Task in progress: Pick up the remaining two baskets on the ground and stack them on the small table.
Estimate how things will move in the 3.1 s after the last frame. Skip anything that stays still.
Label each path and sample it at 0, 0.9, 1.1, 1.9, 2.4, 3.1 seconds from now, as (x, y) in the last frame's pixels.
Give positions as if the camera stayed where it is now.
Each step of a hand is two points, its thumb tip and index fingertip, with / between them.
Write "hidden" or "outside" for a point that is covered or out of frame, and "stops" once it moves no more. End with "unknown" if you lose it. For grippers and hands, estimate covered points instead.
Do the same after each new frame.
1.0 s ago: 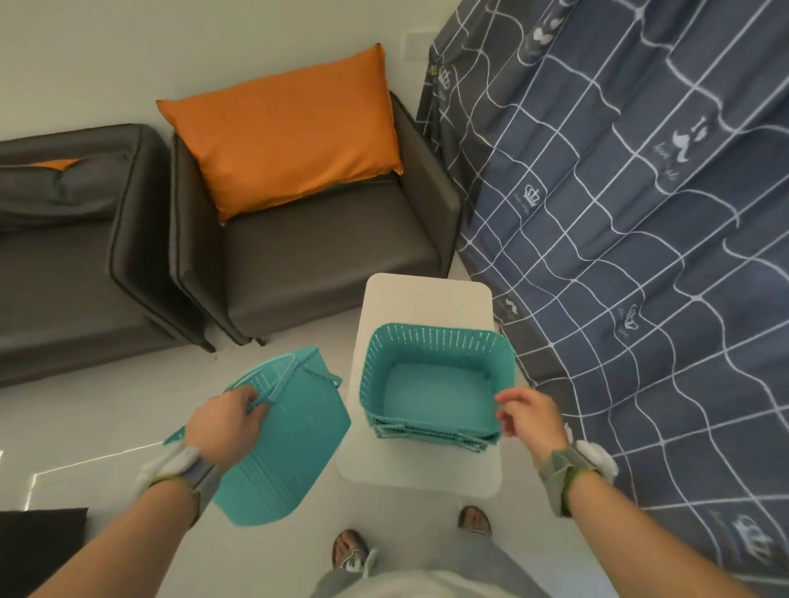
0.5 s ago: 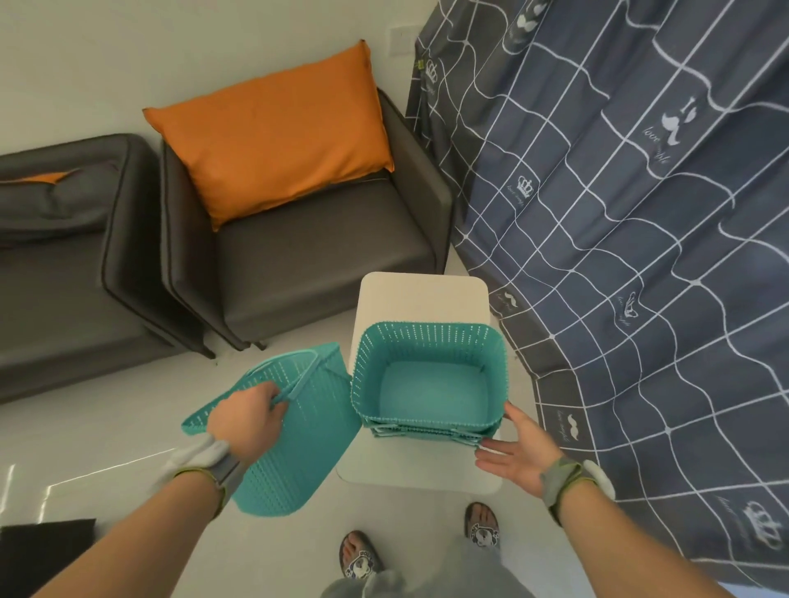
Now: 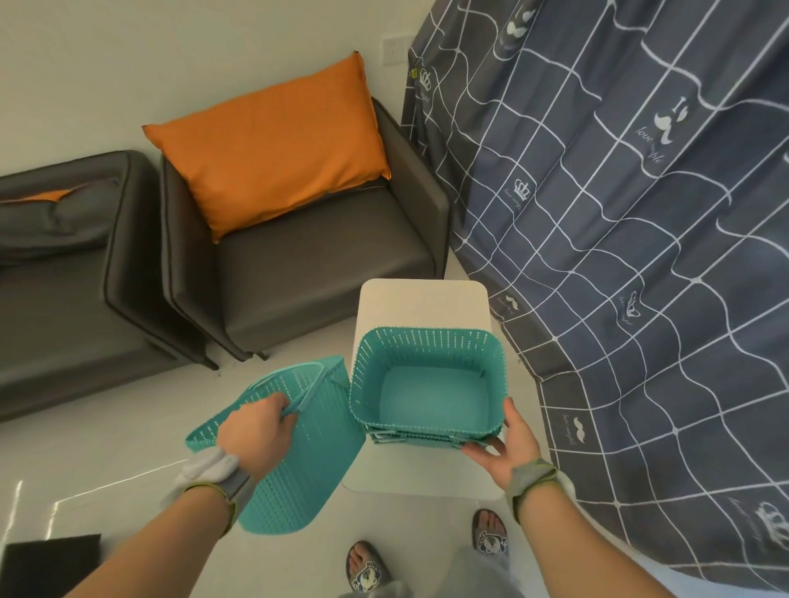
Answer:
teal plastic basket with handles: (288, 441) (241, 372) (299, 332) (450, 352) (431, 388) (431, 388)
left hand: (295, 409)/(286, 413) (217, 372)/(213, 372) (255, 354)/(254, 356) (397, 372)/(389, 365) (369, 403)/(366, 383) (351, 370)/(333, 367)
right hand: (497, 399)/(487, 410) (425, 359)/(421, 347) (406, 295)/(406, 301) (543, 387)/(541, 349) (504, 400)/(497, 375) (492, 418)/(488, 394)

